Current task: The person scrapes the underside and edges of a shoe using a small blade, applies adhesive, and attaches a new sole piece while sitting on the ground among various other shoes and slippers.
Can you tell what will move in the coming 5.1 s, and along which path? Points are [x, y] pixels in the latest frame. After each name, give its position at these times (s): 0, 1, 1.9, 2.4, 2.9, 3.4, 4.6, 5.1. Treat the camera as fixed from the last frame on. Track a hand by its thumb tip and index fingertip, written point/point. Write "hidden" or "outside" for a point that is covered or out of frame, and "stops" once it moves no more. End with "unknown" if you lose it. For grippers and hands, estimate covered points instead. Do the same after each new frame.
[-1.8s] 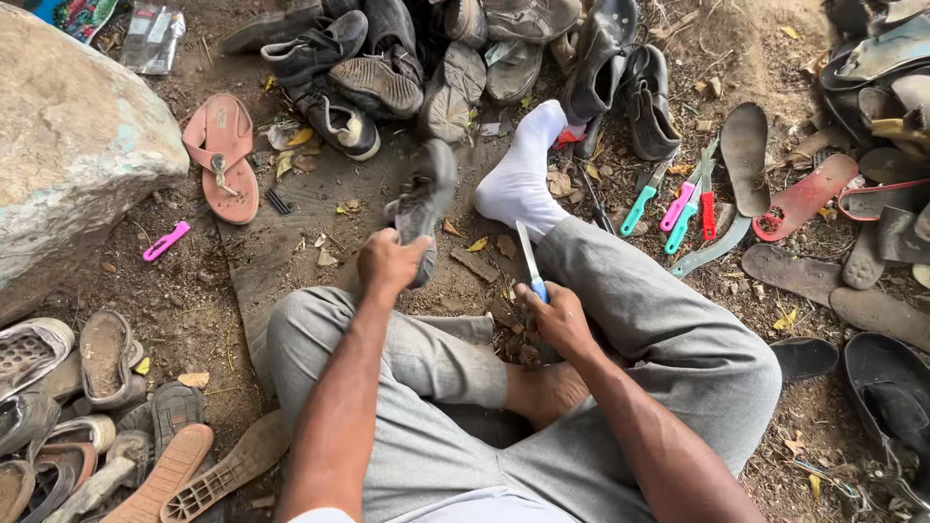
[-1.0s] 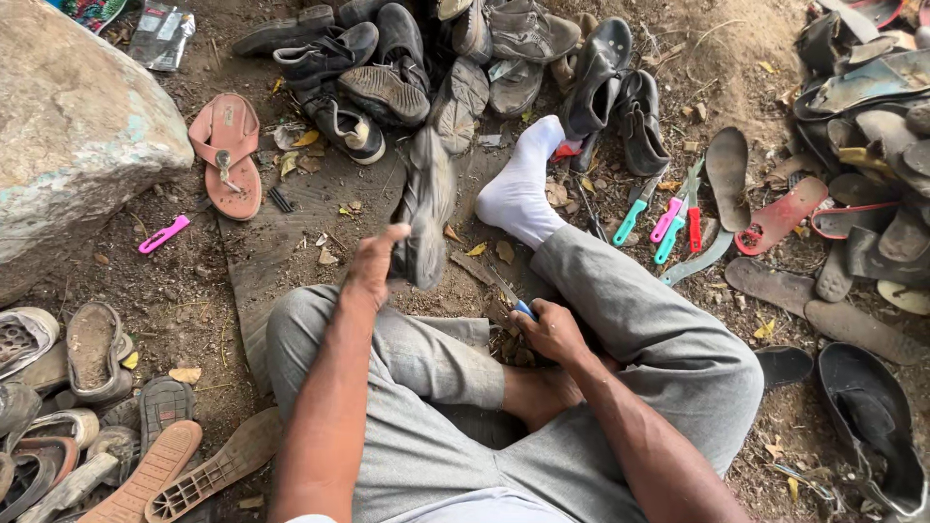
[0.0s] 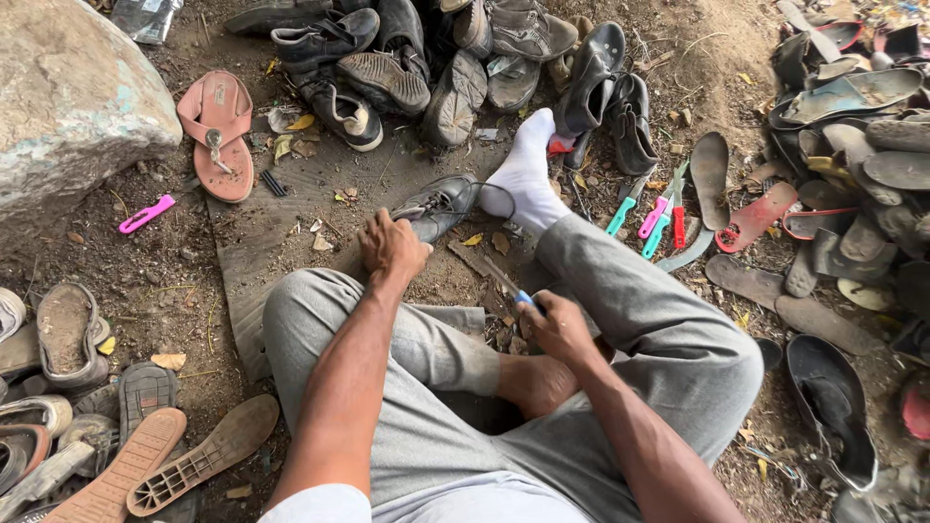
blue-handled knife: [511, 288] [487, 253] [462, 248] [448, 236] [448, 250] [445, 266] [459, 297] [440, 301]
dark gray lace-up shoe: [432, 211] [445, 217] [439, 209] [440, 207] [443, 205] [442, 208] [454, 220] [446, 227]
left hand: [427, 250]/[404, 240] [427, 254]/[414, 245] [430, 255]/[417, 243] [436, 225]/[424, 241] [435, 207]/[415, 230] [432, 210]/[410, 237] [441, 222]/[421, 250] [445, 246]/[426, 264]
right hand: [517, 304]/[525, 314] [504, 281]/[503, 257] [471, 265]/[472, 262] [473, 264]/[462, 240] [465, 290]/[457, 252] [461, 306]/[454, 266] [463, 291]/[465, 280] [441, 309]/[440, 300]

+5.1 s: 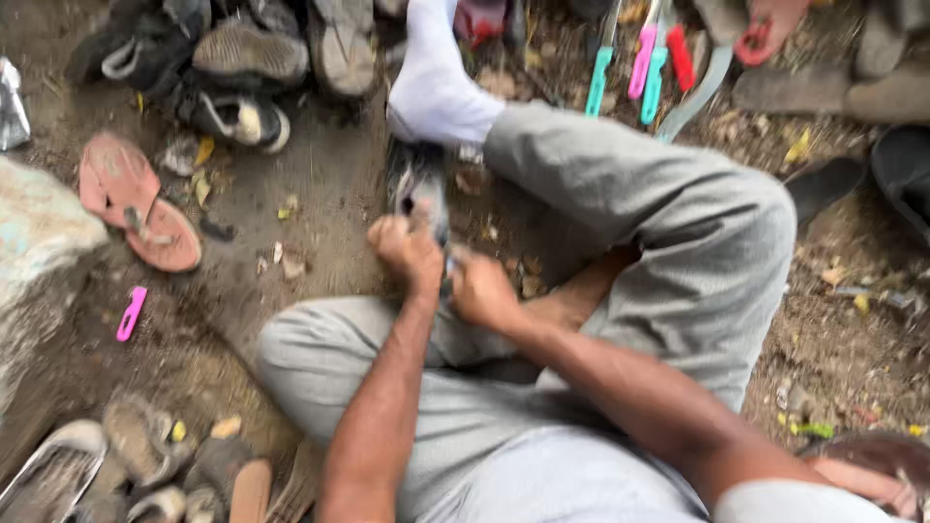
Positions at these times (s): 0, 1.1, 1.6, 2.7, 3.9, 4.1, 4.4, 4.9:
blue-handled knife: [449, 264] [507, 280] hidden [484, 207] [455, 220] [455, 231] [449, 206] [461, 249]
dark gray lace-up shoe: [416, 189] [457, 181] [476, 185] [411, 219] [391, 219] [394, 223] [408, 211] [413, 214]
left hand: [423, 210]/[415, 237] [517, 187]/[491, 200] [505, 220]/[490, 196] [464, 185]/[448, 198] [438, 174]/[422, 195] [431, 164]/[419, 185] [413, 152]/[408, 176] [409, 149]/[403, 176]
right hand: [451, 274]/[450, 262] [508, 279]/[509, 266] [500, 243]/[502, 239] [489, 213]/[490, 211] [462, 239]/[465, 235] [456, 236]/[457, 229] [460, 230]/[461, 218] [476, 262]/[472, 255]

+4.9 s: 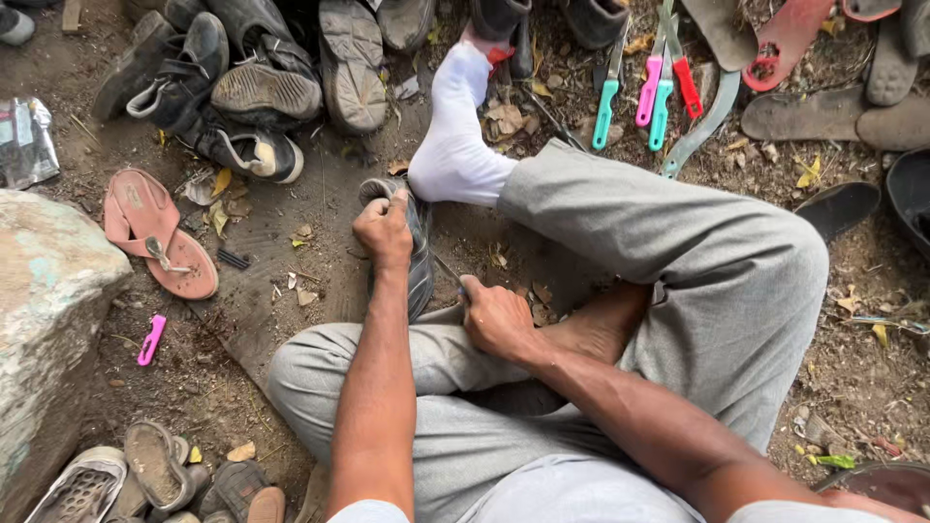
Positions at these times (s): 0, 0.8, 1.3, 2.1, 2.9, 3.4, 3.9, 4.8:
blue-handled knife: [453, 278] [453, 286] [446, 224] [460, 289] [461, 313] [441, 220] [415, 224] [383, 151]
dark gray lace-up shoe: [405, 244] [404, 224] [401, 212] [400, 228] [390, 231] [387, 222] [378, 226] [388, 219]
left hand: [400, 181]/[394, 207] [432, 220]/[388, 207] [409, 174]/[382, 187] [399, 185]/[383, 203] [372, 193]/[375, 208] [371, 189]/[367, 206] [363, 197]/[366, 210] [402, 199]/[376, 207]
right hand: [469, 290]/[464, 282] [457, 298]/[457, 290] [459, 232]/[448, 218] [460, 298]/[462, 283] [463, 333]/[467, 316] [446, 243]/[450, 235] [418, 247]/[426, 254] [400, 171]/[410, 170]

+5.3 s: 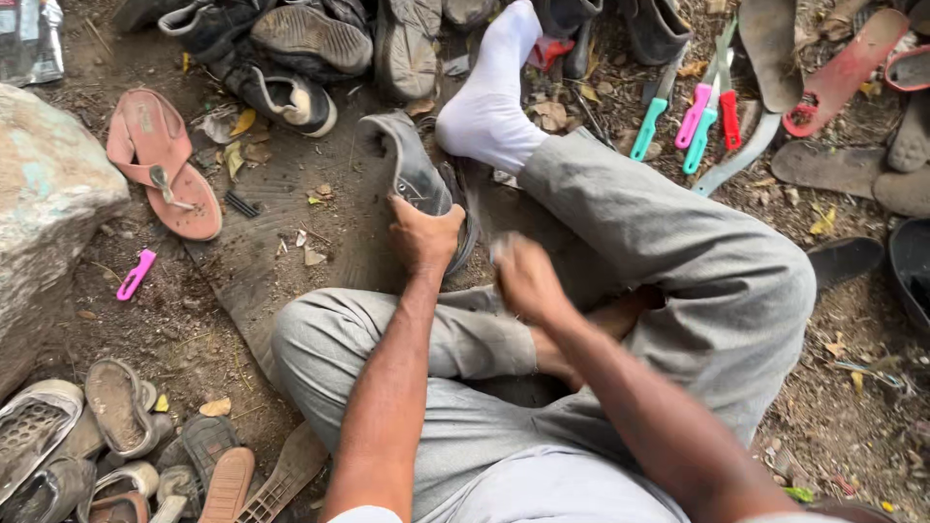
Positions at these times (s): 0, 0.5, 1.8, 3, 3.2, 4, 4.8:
blue-handled knife: [498, 253] [476, 290] [507, 276] [478, 279] [466, 279] [452, 145] [449, 153]
dark gray lace-up shoe: [418, 182] [419, 182] [423, 214] [416, 178] [411, 190] [407, 186] [410, 194]
left hand: [456, 204]/[400, 190] [460, 198]/[419, 195] [439, 231]/[445, 217] [412, 202]/[409, 198] [411, 197]/[378, 181] [441, 207]/[415, 160] [447, 208]/[407, 171]
right hand: [491, 241]/[488, 247] [475, 289]/[481, 298] [502, 286]/[508, 294] [490, 300]/[495, 294] [472, 305]/[483, 301] [469, 165]/[452, 141] [471, 194]/[457, 170]

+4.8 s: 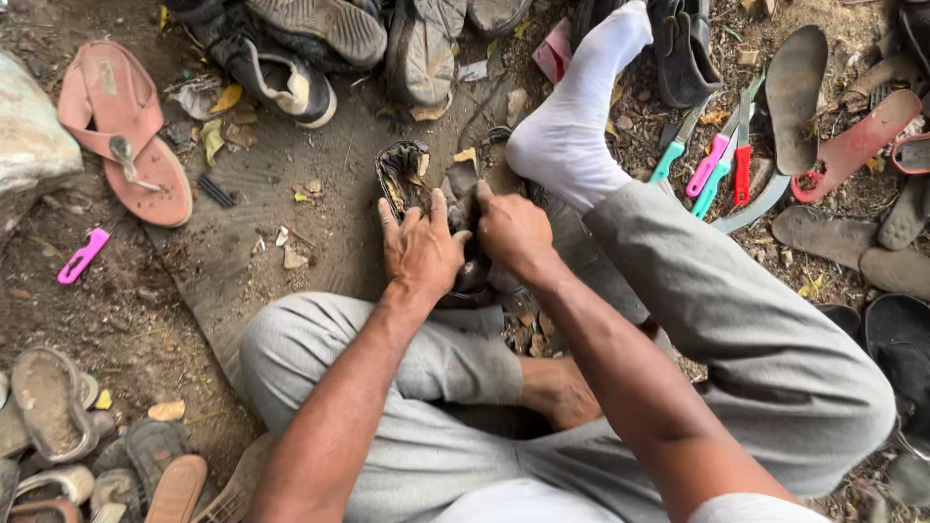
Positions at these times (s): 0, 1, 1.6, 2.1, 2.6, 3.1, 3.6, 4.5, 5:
blue-handled knife: [478, 174] [536, 267] [546, 289] [537, 295] [562, 314] [526, 322] [520, 233] [566, 246] [548, 249]
dark gray lace-up shoe: [432, 211] [465, 268] [477, 287] [469, 296] [480, 321] [441, 328] [418, 251] hidden hidden
dark shoe sole: [501, 196] [501, 196] [501, 196] [501, 196] [501, 196] [501, 196] [501, 196] [498, 210] [502, 257]
brown insole: hidden hidden hidden hidden hidden hidden hidden [493, 198] [441, 194]
left hand: [468, 233]/[432, 186] [513, 317]/[480, 234] [504, 328]/[510, 274] [495, 324]/[508, 290] [490, 344]/[502, 306] [456, 354]/[466, 318] [462, 290]/[433, 231] [507, 208]/[480, 221] [458, 191]/[450, 198]
right hand: [493, 221]/[482, 193] [566, 305]/[545, 267] [570, 326]/[556, 282] [566, 331]/[550, 290] [588, 363]/[566, 310] [556, 373]/[536, 323] [485, 265]/[504, 234] [558, 270]/[573, 251] [536, 279]/[549, 266]

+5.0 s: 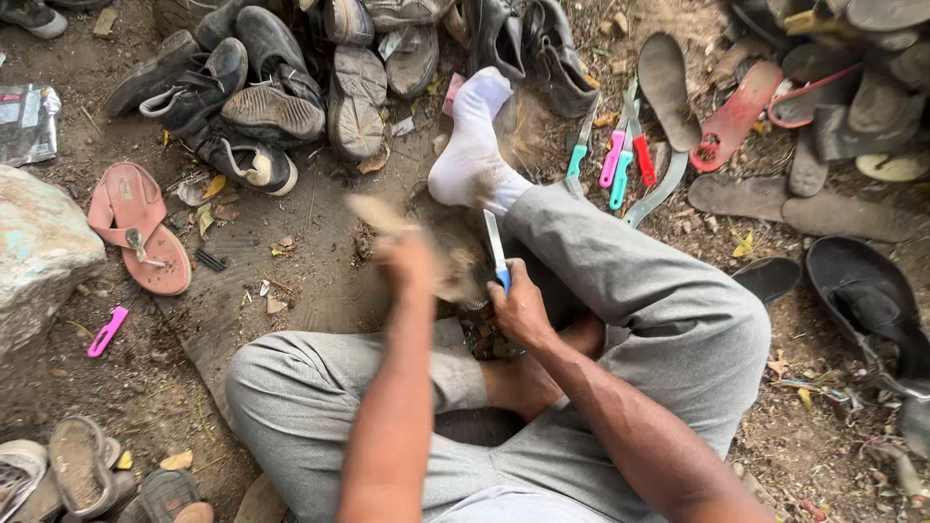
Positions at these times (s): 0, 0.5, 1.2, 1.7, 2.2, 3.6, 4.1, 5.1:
blue-handled knife: [497, 256] [487, 257] [470, 254] [431, 267] [451, 248] [545, 30] [409, 182] [405, 289]
dark shoe sole: [459, 269] [459, 269] [329, 279] hidden hidden hidden hidden hidden
brown insole: [395, 228] [545, 130] hidden hidden hidden hidden hidden hidden
dusty gray-brown shoe: [357, 102] [357, 102] [357, 102] [357, 102] [311, 92] hidden hidden hidden
black leather shoe: [494, 36] [494, 36] [494, 36] [494, 36] [494, 36] [504, 1] [378, 173] [404, 221]
left hand: [407, 222]/[406, 231] [515, 176]/[533, 145] [346, 275]/[352, 274] [248, 263]/[240, 274] [306, 119]/[315, 123] [349, 224]/[338, 223] [347, 197]/[343, 189] [387, 243]/[383, 243]
right hand: [491, 284]/[503, 271] [485, 286]/[493, 270] [461, 277]/[468, 277] [428, 294]/[440, 295] [443, 272]/[456, 274] [518, 50]/[541, 60] [405, 214]/[424, 202] [418, 315]/[421, 306]

